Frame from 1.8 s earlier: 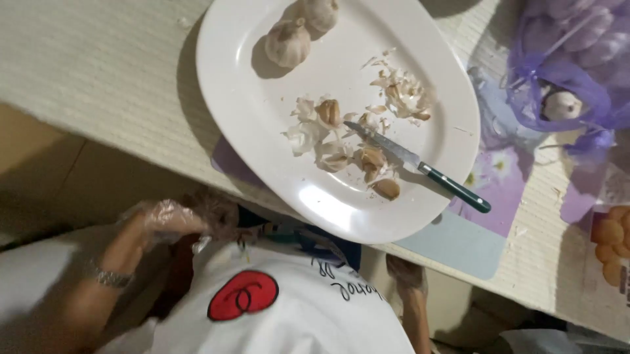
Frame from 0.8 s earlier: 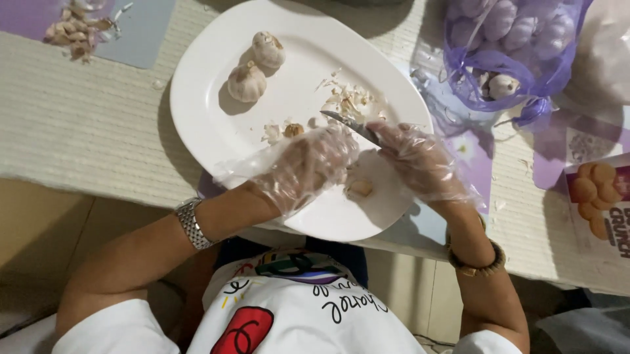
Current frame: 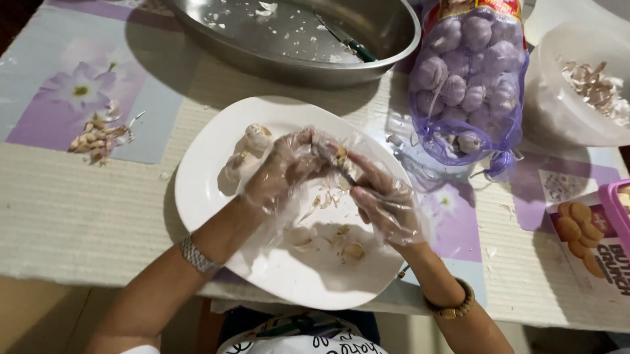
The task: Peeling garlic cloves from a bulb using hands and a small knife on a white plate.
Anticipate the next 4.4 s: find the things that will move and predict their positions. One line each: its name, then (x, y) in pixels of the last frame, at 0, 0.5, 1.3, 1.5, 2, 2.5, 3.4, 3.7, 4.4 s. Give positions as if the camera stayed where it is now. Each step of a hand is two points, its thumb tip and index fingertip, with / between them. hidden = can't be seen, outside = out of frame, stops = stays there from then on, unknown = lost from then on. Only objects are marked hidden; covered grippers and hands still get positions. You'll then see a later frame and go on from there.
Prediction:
small green-handled knife: (346, 175) (344, 189) (362, 176) (358, 185) (350, 193) (346, 191) (348, 188) (351, 188) (351, 200)
garlic clove: (340, 153) (330, 181) (343, 197) (339, 185) (332, 181) (329, 187) (334, 175) (341, 188) (340, 199)
left hand: (322, 193)/(325, 168) (296, 212)/(306, 180) (333, 174)/(337, 161) (313, 173)/(327, 157) (298, 154)/(325, 146) (303, 183)/(334, 185) (271, 159)/(320, 156) (289, 159)/(330, 173) (296, 179)/(329, 159)
right hand: (354, 191)/(353, 157) (352, 198)/(352, 166) (371, 188)/(365, 169) (368, 193)/(365, 159) (358, 204)/(350, 169) (352, 205)/(352, 174) (353, 204)/(355, 166) (348, 201)/(351, 170) (348, 212)/(354, 180)

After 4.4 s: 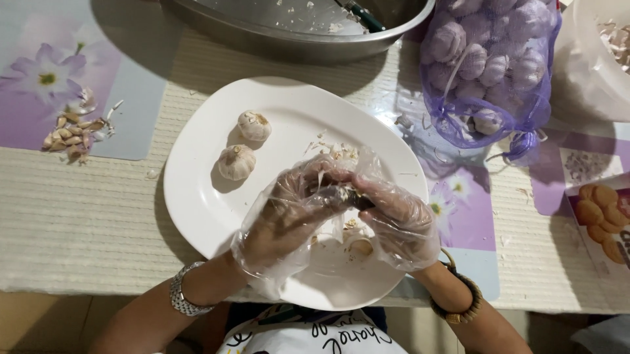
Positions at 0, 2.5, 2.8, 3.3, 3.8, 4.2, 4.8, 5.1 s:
garlic clove: (345, 192) (335, 192) (334, 181) (346, 185) (349, 194) (353, 199) (351, 185) (350, 189)
left hand: (295, 190)/(333, 161) (324, 201)/(339, 178) (314, 202)/(334, 167) (313, 215)/(341, 169) (346, 200)/(354, 176) (351, 207)/(356, 182) (315, 179)/(321, 169) (299, 170)/(344, 180)
right hand: (355, 216)/(361, 181) (387, 194)/(342, 185) (364, 218)/(362, 190) (366, 200)/(361, 189) (364, 212)/(362, 195) (372, 205)/(368, 201) (381, 197)/(385, 190) (371, 216)/(369, 195)

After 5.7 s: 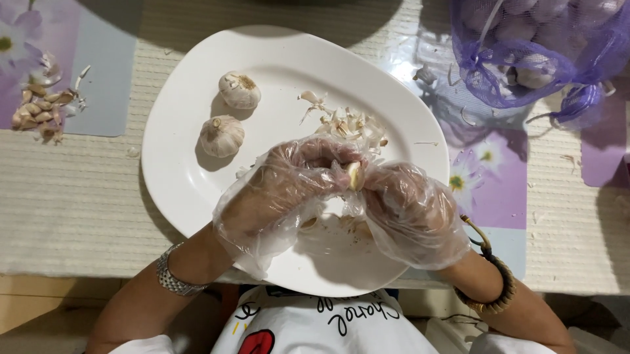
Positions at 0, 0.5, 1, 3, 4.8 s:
garlic clove: (354, 175) (354, 189) (346, 180) (354, 185) (356, 192)
left hand: (309, 184)/(351, 152) (340, 202)/(360, 165) (319, 200)/(341, 152) (351, 198)/(359, 163) (344, 204)/(351, 170)
right hand: (375, 207)/(361, 198) (383, 179)/(380, 165) (378, 168)/(373, 167) (389, 221)/(373, 201) (402, 168)/(397, 163)

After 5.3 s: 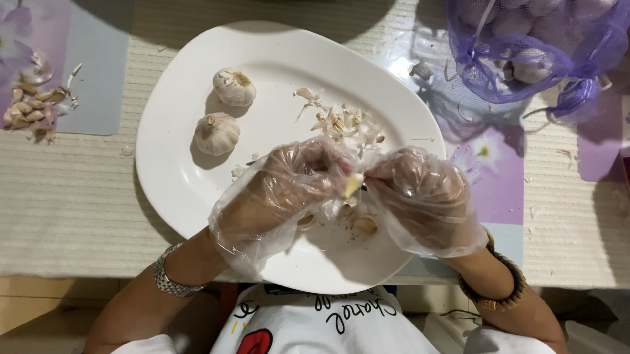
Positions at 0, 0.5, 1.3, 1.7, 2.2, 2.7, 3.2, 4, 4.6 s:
garlic clove: (352, 184) (350, 178) (353, 192) (341, 168) (330, 176) (331, 190) (336, 194) (344, 210) (342, 201)
left hand: (300, 171)/(338, 156) (351, 196)/(354, 158) (348, 200)/(357, 182) (313, 180)/(339, 144) (254, 158)/(317, 151) (295, 186)/(322, 167) (341, 206)/(329, 187) (319, 215)/(342, 199) (321, 205)/(337, 189)
right hand: (392, 197)/(368, 187) (383, 202)/(371, 189) (370, 203)/(373, 205) (425, 211)/(403, 214) (374, 198)/(369, 184) (358, 213)/(354, 191) (369, 216)/(363, 191) (374, 206)/(368, 184) (362, 203)/(350, 187)

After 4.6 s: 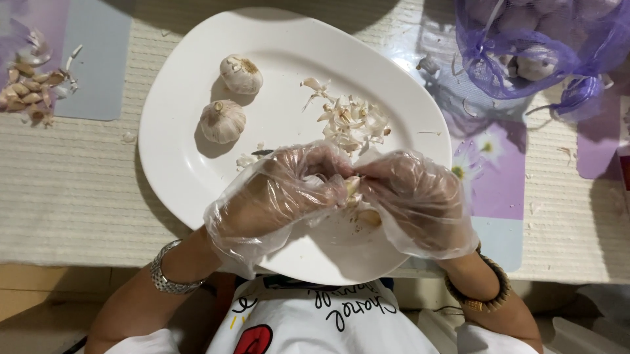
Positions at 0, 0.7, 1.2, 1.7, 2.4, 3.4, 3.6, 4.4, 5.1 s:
garlic clove: (351, 188) (349, 179) (353, 187) (354, 186) (350, 181) (346, 176) (348, 178) (354, 195) (353, 197)
left hand: (334, 190)/(350, 174) (322, 194)/(335, 176) (340, 203)/(355, 173) (337, 193)/(348, 173) (308, 174)/(334, 162) (319, 196)/(327, 153) (287, 158)/(325, 158) (335, 196)/(340, 176) (346, 204)/(357, 182)
right hand: (370, 192)/(358, 176) (371, 187)/(362, 183) (376, 194)/(384, 195) (383, 189)/(380, 190) (364, 177)/(360, 177) (362, 202)/(356, 182) (367, 198)/(361, 178) (382, 204)/(375, 192) (401, 182)/(401, 166)

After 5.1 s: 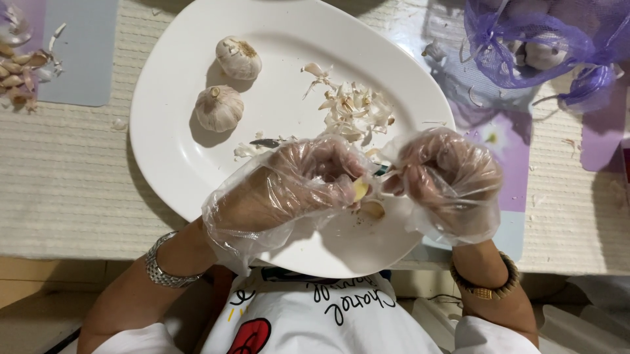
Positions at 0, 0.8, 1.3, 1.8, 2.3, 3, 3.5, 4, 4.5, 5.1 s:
small green-handled knife: (345, 161) (345, 161) (345, 161) (345, 161) (345, 161) (345, 161) (345, 161) (345, 161) (345, 161) (329, 147)
garlic clove: (359, 189) (363, 181) (358, 182) (353, 170) hidden hidden hidden hidden hidden hidden
brown-skinned garlic clove: (372, 209) (372, 209) (372, 209) (372, 209) (372, 209) (372, 209) (372, 209) (362, 207) (337, 122) (302, 108)
left hand: (352, 196)/(363, 173) (356, 186)/(360, 173) (345, 180)/(363, 169) (274, 150)/(341, 151) (342, 174)/(354, 172) (138, 131)/(189, 94) (214, 152)/(272, 129) (204, 176)/(259, 129) (343, 114)/(353, 122) (280, 101)/(297, 88)
right hand: (407, 173)/(408, 157) (431, 147)/(410, 144) (391, 180)/(382, 165) (367, 183)/(396, 104) (393, 186)/(380, 186) unknown

